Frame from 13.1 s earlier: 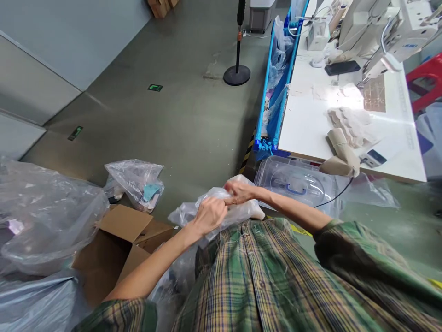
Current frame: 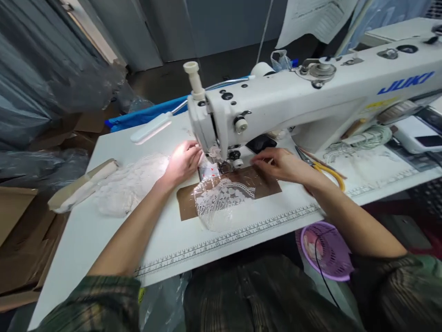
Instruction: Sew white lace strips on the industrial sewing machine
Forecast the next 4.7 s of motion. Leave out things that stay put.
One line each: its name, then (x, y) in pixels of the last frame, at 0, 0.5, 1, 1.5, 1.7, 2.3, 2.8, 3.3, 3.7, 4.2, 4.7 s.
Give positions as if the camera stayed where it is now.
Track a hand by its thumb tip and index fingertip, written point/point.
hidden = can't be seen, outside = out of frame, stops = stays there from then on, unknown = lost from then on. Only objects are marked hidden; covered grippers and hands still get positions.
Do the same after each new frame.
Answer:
white lace piece: (222, 198) (226, 202) (214, 210) (228, 194) (226, 192) (211, 201) (207, 203) (206, 200) (207, 200) (206, 198) (208, 197)
right hand: (253, 168)/(249, 169) (283, 231)/(286, 239) (231, 203)/(227, 198) (238, 177)/(246, 178) (237, 184)/(243, 182) (227, 192)/(218, 186) (224, 197)/(216, 190) (223, 189)/(215, 181) (229, 191)/(217, 187) stops

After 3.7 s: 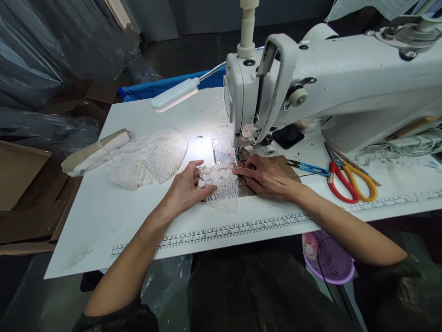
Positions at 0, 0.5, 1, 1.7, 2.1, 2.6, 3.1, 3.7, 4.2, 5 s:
left hand: (217, 187)/(204, 164) (215, 184)/(203, 164) (216, 178)/(204, 164) (218, 181)/(205, 166) (219, 184)/(207, 167) (218, 170)/(213, 163) (226, 168)/(221, 172) (233, 173)/(227, 158) (232, 172)/(225, 155) (233, 171)/(225, 155)
right hand: (245, 180)/(232, 174) (247, 180)/(233, 173) (248, 178)/(233, 171) (245, 176)/(233, 168) (250, 172)/(235, 167) (249, 181)/(234, 180) (253, 173)/(239, 168) (232, 176)/(233, 174) (234, 168)/(232, 161) (232, 168)/(232, 159)

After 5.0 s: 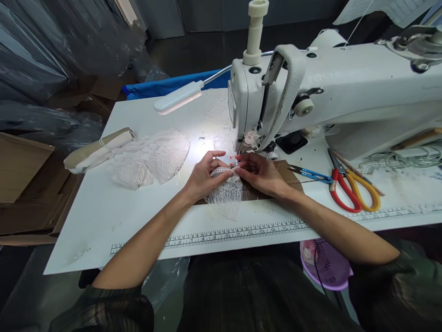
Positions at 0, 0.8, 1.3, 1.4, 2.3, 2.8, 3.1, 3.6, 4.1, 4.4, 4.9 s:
left hand: (234, 175)/(226, 158) (233, 175)/(227, 158) (234, 175)/(227, 158) (235, 175)/(228, 158) (234, 174)/(227, 157) (236, 175)/(229, 158) (236, 174)/(229, 157) (227, 167)/(224, 156) (228, 175)/(231, 177) (230, 186)/(233, 172) (234, 184)/(239, 169)
right hand: (234, 171)/(234, 162) (234, 172)/(234, 163) (234, 171)/(234, 162) (235, 171)/(234, 162) (231, 174)/(234, 162) (233, 171)/(234, 162) (232, 171)/(233, 162) (244, 199)/(231, 194) (241, 201)/(229, 196) (248, 193)/(235, 190) (252, 186)/(239, 185)

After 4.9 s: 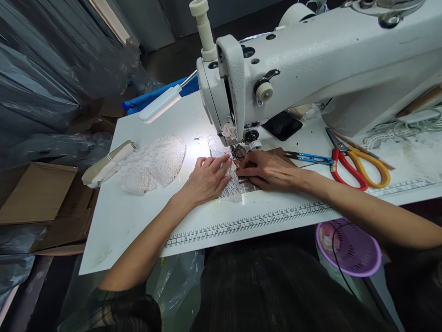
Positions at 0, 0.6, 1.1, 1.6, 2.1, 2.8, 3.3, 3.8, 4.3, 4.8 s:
white lace piece: (230, 183) (231, 179) (233, 181) (232, 180) (231, 179) (230, 179) (231, 179) (231, 176) (233, 172) (225, 168)
left hand: (230, 178)/(234, 163) (232, 182)/(233, 164) (231, 176)/(232, 164) (232, 175)/(232, 161) (231, 174)/(234, 160) (232, 175)/(235, 160) (232, 173)/(235, 160) (232, 167)/(232, 153) (231, 163)/(231, 152) (223, 161)/(222, 154)
right hand: (248, 178)/(236, 179) (246, 185)/(237, 183) (247, 178)/(234, 176) (245, 178)/(232, 175) (244, 178)/(233, 176) (244, 179)/(232, 174) (244, 178)/(233, 174) (243, 173)/(232, 166) (244, 169)/(234, 160) (257, 159)/(249, 156)

